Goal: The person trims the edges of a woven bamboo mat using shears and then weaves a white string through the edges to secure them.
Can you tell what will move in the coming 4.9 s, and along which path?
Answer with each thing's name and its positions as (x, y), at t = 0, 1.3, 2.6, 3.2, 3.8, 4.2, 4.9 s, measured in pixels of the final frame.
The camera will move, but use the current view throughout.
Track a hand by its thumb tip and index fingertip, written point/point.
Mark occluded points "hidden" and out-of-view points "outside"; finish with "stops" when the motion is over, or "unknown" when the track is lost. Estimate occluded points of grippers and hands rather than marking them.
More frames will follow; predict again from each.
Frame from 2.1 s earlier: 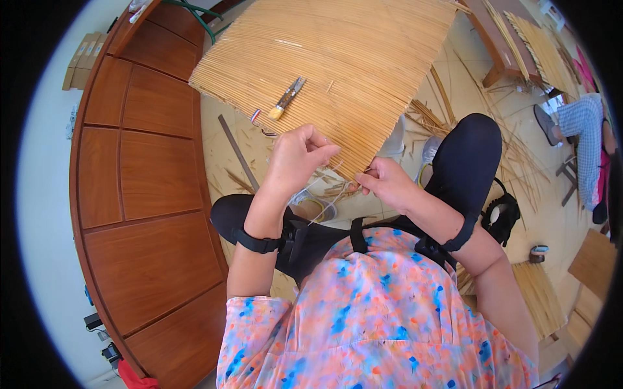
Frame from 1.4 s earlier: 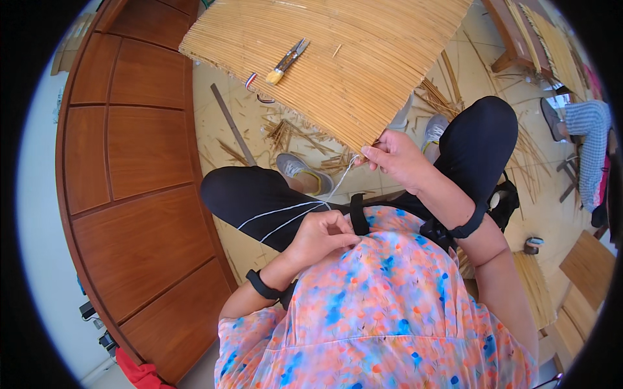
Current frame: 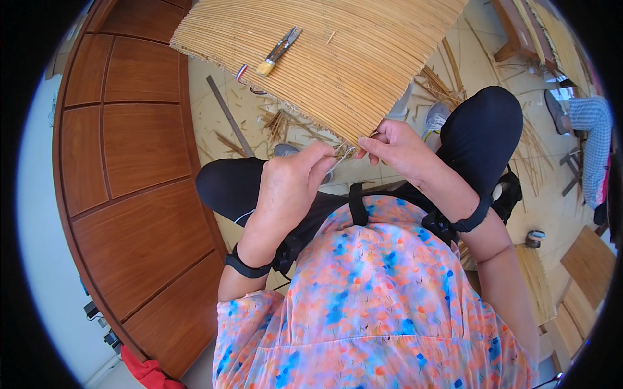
white string: (337, 163) (341, 158) (343, 158) (343, 158) (343, 158) (345, 156) (349, 152)

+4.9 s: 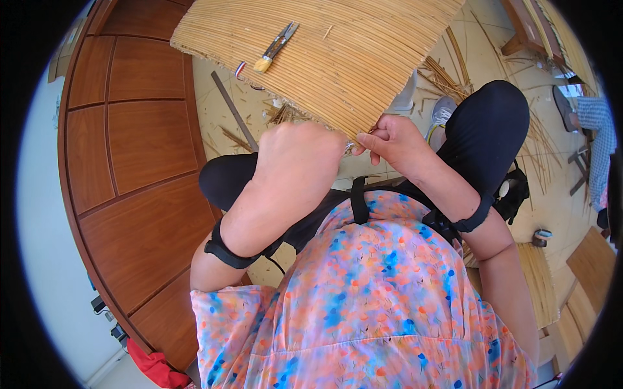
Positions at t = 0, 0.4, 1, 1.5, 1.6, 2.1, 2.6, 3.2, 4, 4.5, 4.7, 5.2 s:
white string: (348, 148) hidden hidden hidden hidden hidden hidden (273, 188) (297, 177) (296, 173) (297, 172) (314, 198)
left hand: (324, 151)/(323, 151) (338, 147)/(334, 148) (347, 150)/(344, 145) (360, 148)/(353, 149) (360, 148)/(354, 149) (343, 141)/(343, 131) (344, 146)/(344, 133) (369, 143)/(361, 131) (360, 155)/(357, 145) (365, 140)/(364, 128) (365, 138)/(366, 128) (340, 205)/(333, 203)
right hand: (358, 136)/(356, 138) (359, 136)/(358, 136) (359, 137)/(360, 138) (360, 140)/(360, 138) (359, 139)/(360, 138) (358, 134)/(357, 136) (359, 136)/(357, 138) (362, 138)/(360, 137) (351, 129)/(349, 131) (357, 128)/(359, 130) (357, 129)/(361, 128) (353, 126)/(356, 122)

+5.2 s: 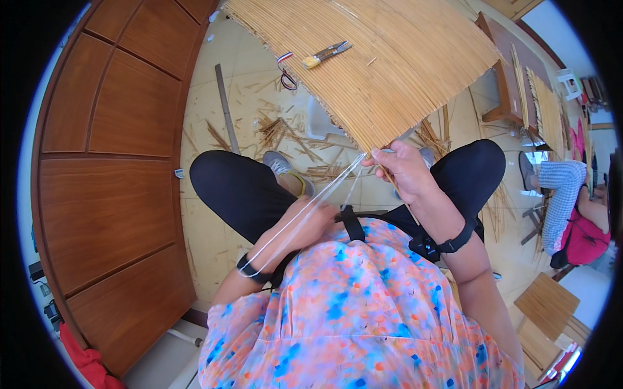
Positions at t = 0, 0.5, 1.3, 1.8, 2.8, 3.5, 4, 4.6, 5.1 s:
white string: (307, 209) (302, 198) (237, 204) (281, 198) (306, 210) (290, 213) (253, 232) (255, 227) (248, 231)
metal needle: hidden hidden hidden hidden (384, 150) (380, 150) (376, 152) (358, 159) (344, 165)
left hand: (332, 220)/(325, 218) (309, 209)/(311, 208) (104, 268)/(104, 265) (203, 242)/(203, 238) (281, 235)/(287, 238) (212, 233)/(213, 220) (353, 164)/(356, 161) (359, 164)/(361, 165) (335, 177)/(335, 169)

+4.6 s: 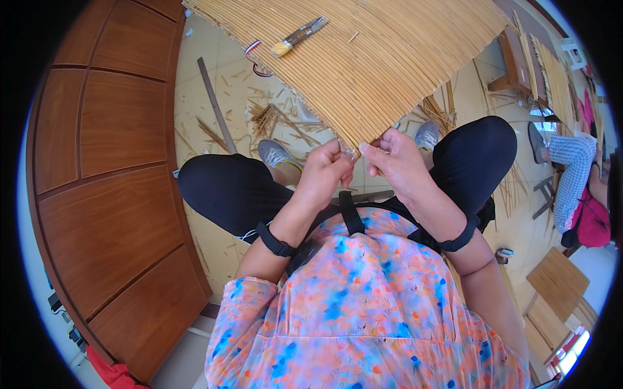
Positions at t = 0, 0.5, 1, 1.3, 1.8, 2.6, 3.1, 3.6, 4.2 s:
white string: (249, 234) (244, 238) (246, 238) (281, 193) (232, 219) (275, 211) (260, 239) (322, 195) (292, 259)
metal needle: (352, 151) (337, 158) hidden hidden hidden (130, 244) hidden hidden (356, 250)
left hand: (354, 156)/(356, 156) (328, 172)/(327, 162) (340, 175)/(338, 161) (233, 238)/(233, 236) (136, 316)/(140, 319) (168, 254)/(171, 250) (364, 232)/(364, 233) (331, 247)/(323, 244) (267, 261)/(266, 253)
right hand: (360, 143)/(358, 139) (363, 142)/(361, 137) (361, 138)/(358, 133) (362, 138)/(358, 133) (358, 139)/(355, 134) (363, 141)/(359, 137) (382, 214)/(374, 195) (369, 250)/(350, 228) (380, 249)/(373, 250)

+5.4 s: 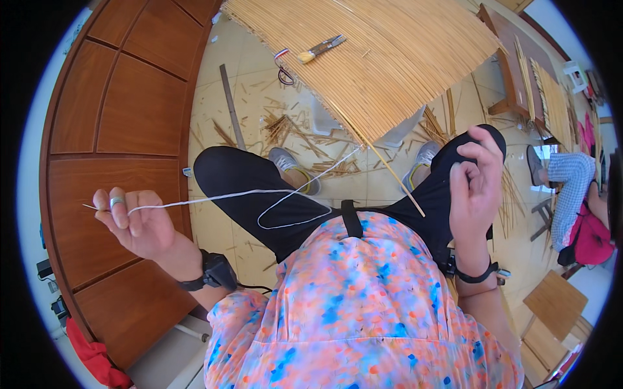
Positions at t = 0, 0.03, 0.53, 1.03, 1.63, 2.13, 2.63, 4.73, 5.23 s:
white string: (268, 193) (268, 195) (277, 191) (311, 174) (352, 155) (357, 165) (359, 163) (359, 163) (355, 168)
metal needle: (93, 207) (96, 203) (338, 145) (347, 144) (342, 154) (346, 168) hidden (361, 158) (359, 158)
left hand: (105, 202)/(113, 204) (110, 196)/(118, 198) (347, 142)/(346, 142) (356, 144)/(354, 144) (334, 149)/(335, 148) (345, 172)/(349, 167) (345, 167)/(352, 161) (349, 162)/(353, 157) (340, 164)/(343, 161)
right hand: (447, 165)/(453, 150) (445, 158)/(447, 146) (376, 149)/(373, 162) (373, 151)/(370, 156) stops

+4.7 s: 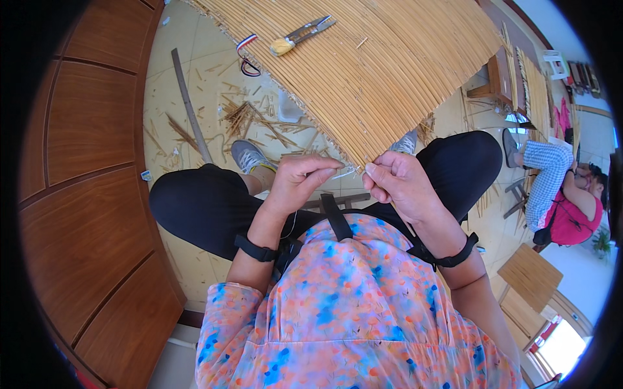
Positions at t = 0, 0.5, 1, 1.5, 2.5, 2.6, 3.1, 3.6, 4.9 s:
white string: (344, 173) (338, 176) (352, 171) (270, 222) (343, 171) stops
left hand: (332, 172)/(337, 165) (321, 172)/(324, 167) (337, 177)/(340, 175) (329, 168)/(332, 164) (332, 175)/(337, 167) (331, 175)/(336, 168) (334, 171)/(338, 167) (337, 171)/(342, 166) (339, 164)/(344, 164)

